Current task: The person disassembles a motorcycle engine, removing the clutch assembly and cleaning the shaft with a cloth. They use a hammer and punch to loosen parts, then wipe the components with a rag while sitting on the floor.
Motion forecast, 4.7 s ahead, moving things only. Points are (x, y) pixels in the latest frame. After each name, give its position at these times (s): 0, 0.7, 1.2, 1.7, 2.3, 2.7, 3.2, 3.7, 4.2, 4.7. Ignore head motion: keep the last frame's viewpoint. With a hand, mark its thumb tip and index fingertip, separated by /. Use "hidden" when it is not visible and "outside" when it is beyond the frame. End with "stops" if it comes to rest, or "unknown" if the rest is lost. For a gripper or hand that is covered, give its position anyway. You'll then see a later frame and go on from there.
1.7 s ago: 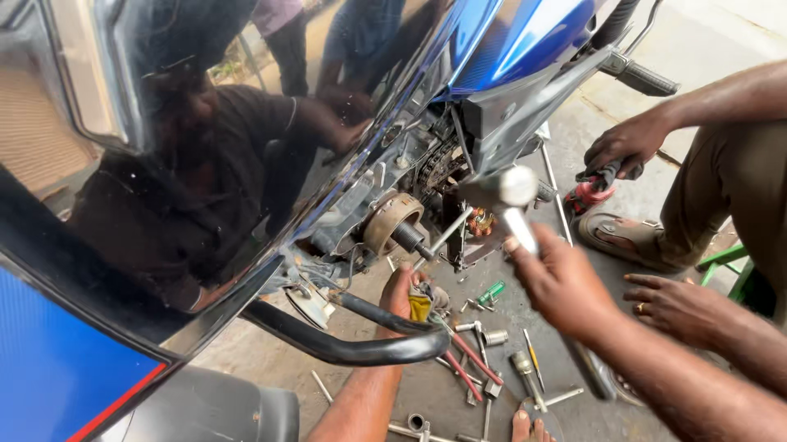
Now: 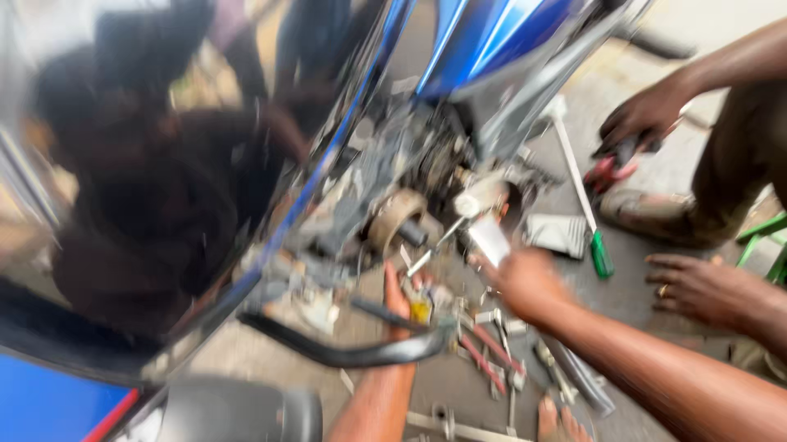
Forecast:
steel-handled hammer: (523, 280) (661, 214) (580, 219) (583, 222) (552, 254) (549, 271) (486, 432) (510, 373) (476, 419) (471, 410)
yellow and grey rag: (425, 303) (434, 313) (427, 312) (429, 312) (428, 312) (429, 310) (432, 321) (436, 327) (442, 302) (468, 348)
left hand: (383, 258)/(414, 278) (402, 267)/(417, 286) (395, 264)/(412, 281) (397, 267)/(412, 286) (400, 273)/(420, 284) (406, 266)/(424, 276) (405, 265)/(420, 254) (404, 279)/(425, 288) (404, 273)/(418, 270) (464, 297)/(425, 274)
right hand: (497, 236)/(507, 256) (602, 213)/(577, 212) (554, 224)/(558, 229) (564, 212)/(563, 212) (522, 245)/(523, 248) (512, 250)/(518, 245) (492, 424)/(496, 415) (514, 400)/(517, 373) (460, 420)/(455, 398) (431, 273)/(445, 225)

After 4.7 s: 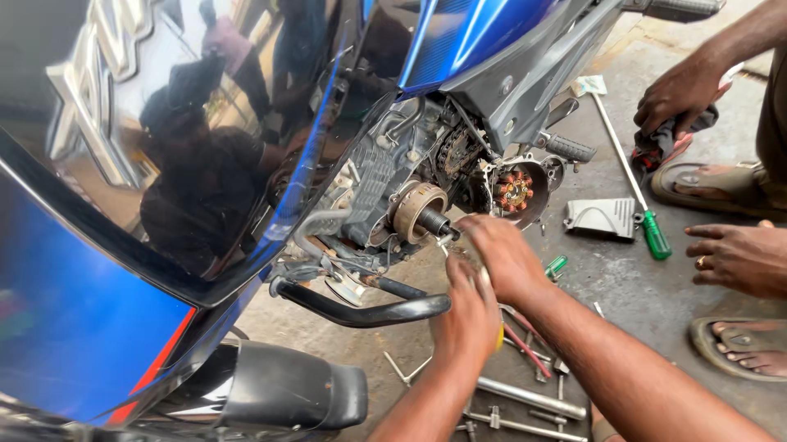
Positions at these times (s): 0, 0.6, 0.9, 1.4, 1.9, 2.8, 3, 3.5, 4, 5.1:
yellow and grey rag: (496, 325) (356, 437) (450, 427) (448, 426) (450, 427) (451, 427) (454, 428) (455, 431) (456, 432) (464, 428)
left hand: (488, 278)/(453, 260) (450, 417)/(435, 394) (477, 427)/(462, 399) (471, 426)/(457, 401) (473, 430)/(460, 404) (471, 433)/(458, 410) (476, 434)/(464, 409) (478, 436)/(464, 411) (479, 436)/(463, 409) (484, 436)/(466, 416)
right hand: (455, 257)/(463, 212) (431, 201)/(419, 223) (426, 229)/(449, 199) (426, 216)/(457, 203) (436, 209)/(432, 217) (422, 220)/(434, 233) (420, 233)/(443, 214) (426, 233)/(446, 216) (423, 228)/(441, 228) (437, 212)/(443, 213)

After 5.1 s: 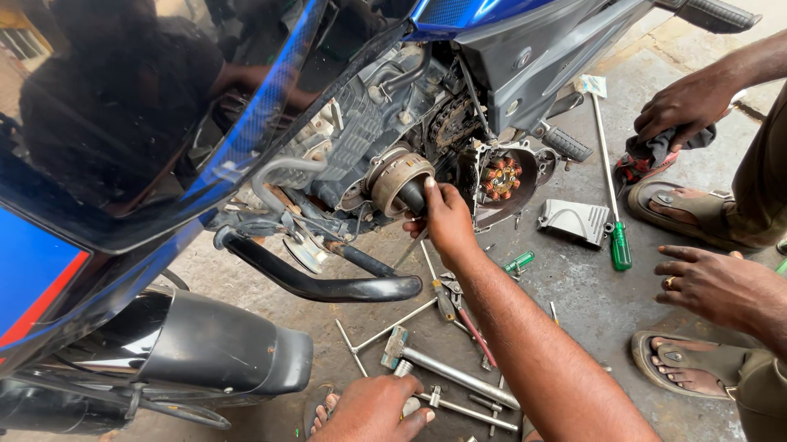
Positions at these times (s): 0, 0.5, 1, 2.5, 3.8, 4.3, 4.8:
black flywheel puller with T-bar: (419, 199) (421, 200) (420, 198) (415, 199) (412, 202) (413, 201) (405, 208)
yellow and grey rag: (408, 408) (410, 408) (409, 407) (399, 407) outside stops
right hand: (420, 185)/(425, 188) (410, 191)/(426, 188) (410, 195)/(427, 189) (416, 190)/(427, 192) (410, 196)/(423, 195) (406, 202)/(424, 196) (406, 212)/(412, 211)

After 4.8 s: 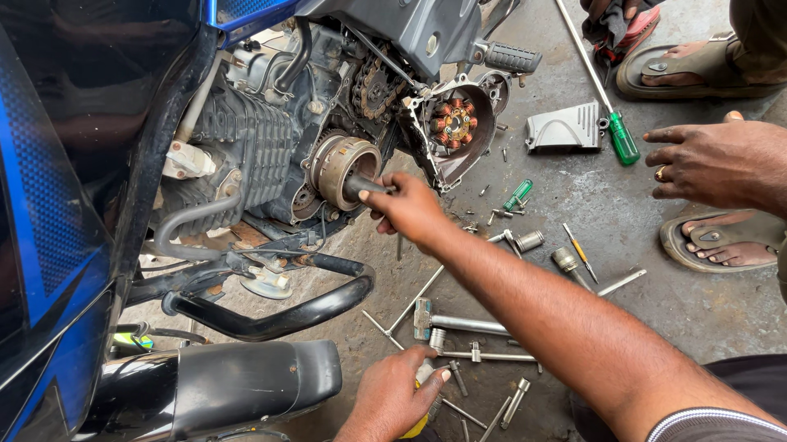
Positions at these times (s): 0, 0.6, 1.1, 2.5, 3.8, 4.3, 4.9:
black flywheel puller with T-bar: (366, 190) (356, 334) (419, 352) (431, 376) (432, 390) stops
round metal flywheel rotor: (346, 171) (346, 171) (344, 174) (528, 319) (595, 194) (593, 218) (583, 220)
large toothed starter gear: hidden hidden hidden hidden (601, 203) (598, 220) (596, 225)
yellow and grey rag: (417, 417) (383, 391) (425, 416) (435, 440) outside stops
left hand: (444, 375)/(431, 355) (373, 341)/(345, 313) (420, 369)/(407, 340) (436, 390)/(422, 353) (440, 406)/(426, 366) (437, 412)/(422, 374) (439, 409)/(424, 365)
right hand: (366, 195)/(377, 189) (368, 336)/(373, 326) (363, 172)/(340, 121) (543, 320)/(518, 284) (621, 218)/(636, 173) (609, 253)/(620, 198) (617, 241)/(603, 185)

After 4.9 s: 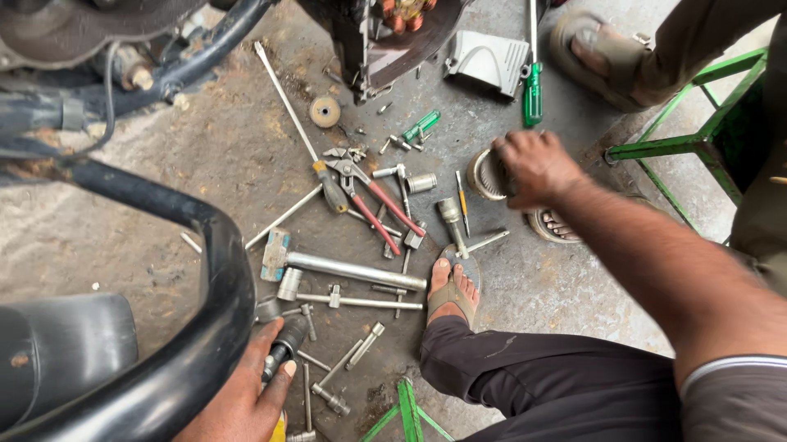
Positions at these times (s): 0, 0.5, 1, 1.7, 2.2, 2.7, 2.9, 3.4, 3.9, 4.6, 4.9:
black flywheel puller with T-bar: (284, 345) (280, 357) (280, 357) (276, 371) stops
large toothed starter gear: (486, 176) (552, 97) (444, 161) stops
left hand: (292, 366)/(277, 313) (290, 377)/(274, 326) (283, 382)/(270, 328) (274, 395)/(267, 343) (278, 394)/(270, 343) stops
right hand: (501, 197)/(506, 136) (525, 115)/(568, 58) (452, 183)/(459, 122) (494, 205)/(491, 173) (495, 202)/(487, 175) (513, 203)/(499, 178) (520, 205)/(502, 185) (531, 204)/(509, 177) (537, 193)/(509, 176) (527, 194)/(513, 170) (530, 190)/(505, 165)

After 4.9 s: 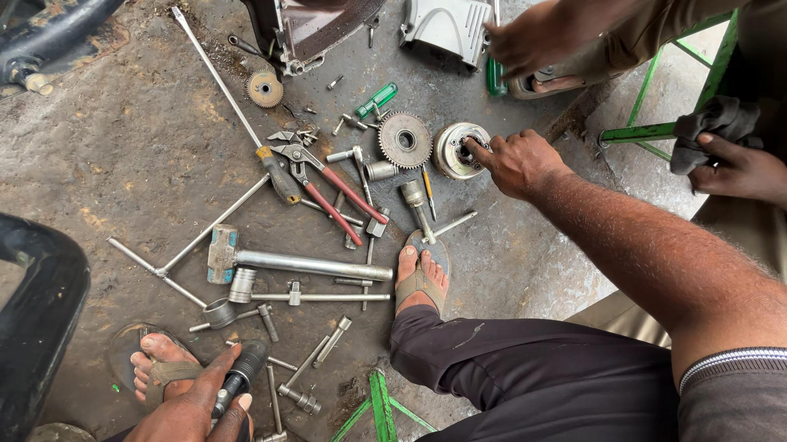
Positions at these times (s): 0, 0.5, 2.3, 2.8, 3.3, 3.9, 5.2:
black flywheel puller with T-bar: (241, 373) (240, 373) outside hidden hidden outside hidden
round metal flywheel rotor: (462, 150) (462, 150) hidden hidden hidden (502, 143) (502, 143)
yellow and grey rag: hidden hidden (576, 318) hidden hidden outside hidden
left hand: (241, 401)/(233, 349) (242, 399)/(233, 345) outside unknown
right hand: (496, 166)/(470, 139) (492, 170)/(472, 141) (539, 351)/(500, 300) unknown

